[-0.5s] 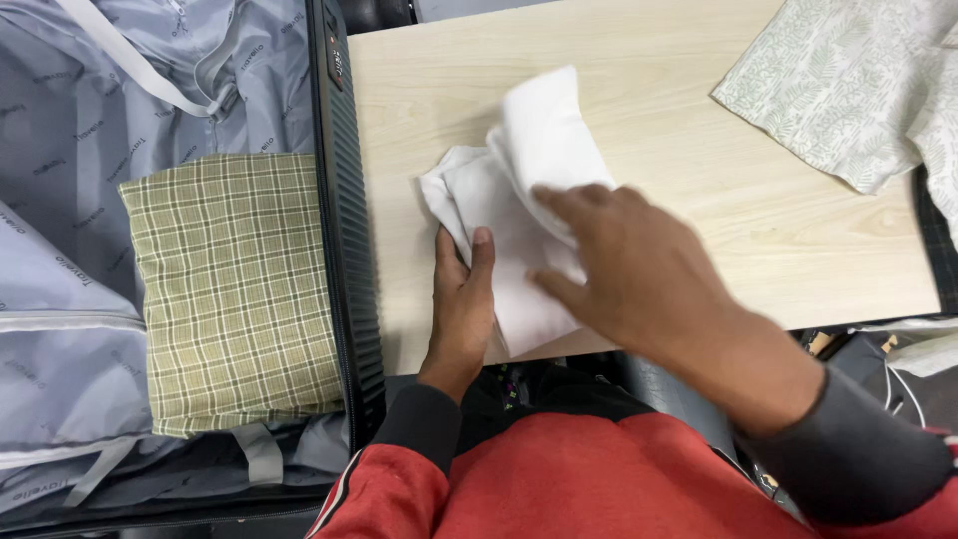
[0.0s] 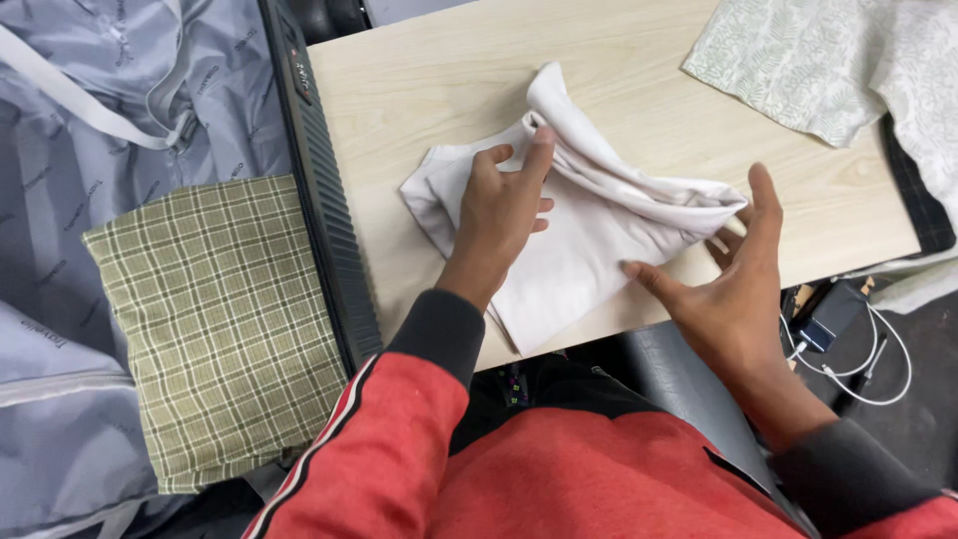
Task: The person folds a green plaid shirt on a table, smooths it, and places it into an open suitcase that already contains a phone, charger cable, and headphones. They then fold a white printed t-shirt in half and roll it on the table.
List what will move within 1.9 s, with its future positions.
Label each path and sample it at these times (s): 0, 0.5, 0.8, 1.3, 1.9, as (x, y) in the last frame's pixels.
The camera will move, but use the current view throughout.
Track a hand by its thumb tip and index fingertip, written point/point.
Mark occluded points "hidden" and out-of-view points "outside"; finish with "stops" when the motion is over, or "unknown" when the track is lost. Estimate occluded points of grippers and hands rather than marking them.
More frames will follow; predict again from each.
white t-shirt: (569, 217) (607, 190) (617, 200) (568, 209) (609, 221)
left hand: (551, 137)/(516, 152) (573, 80)/(594, 128) (499, 87)/(586, 122) (509, 153)/(502, 149) (572, 210)/(560, 182)
right hand: (625, 269)/(718, 181) (647, 228)/(662, 207) (669, 214)/(656, 185) (675, 253)/(692, 251) (710, 186)/(689, 208)

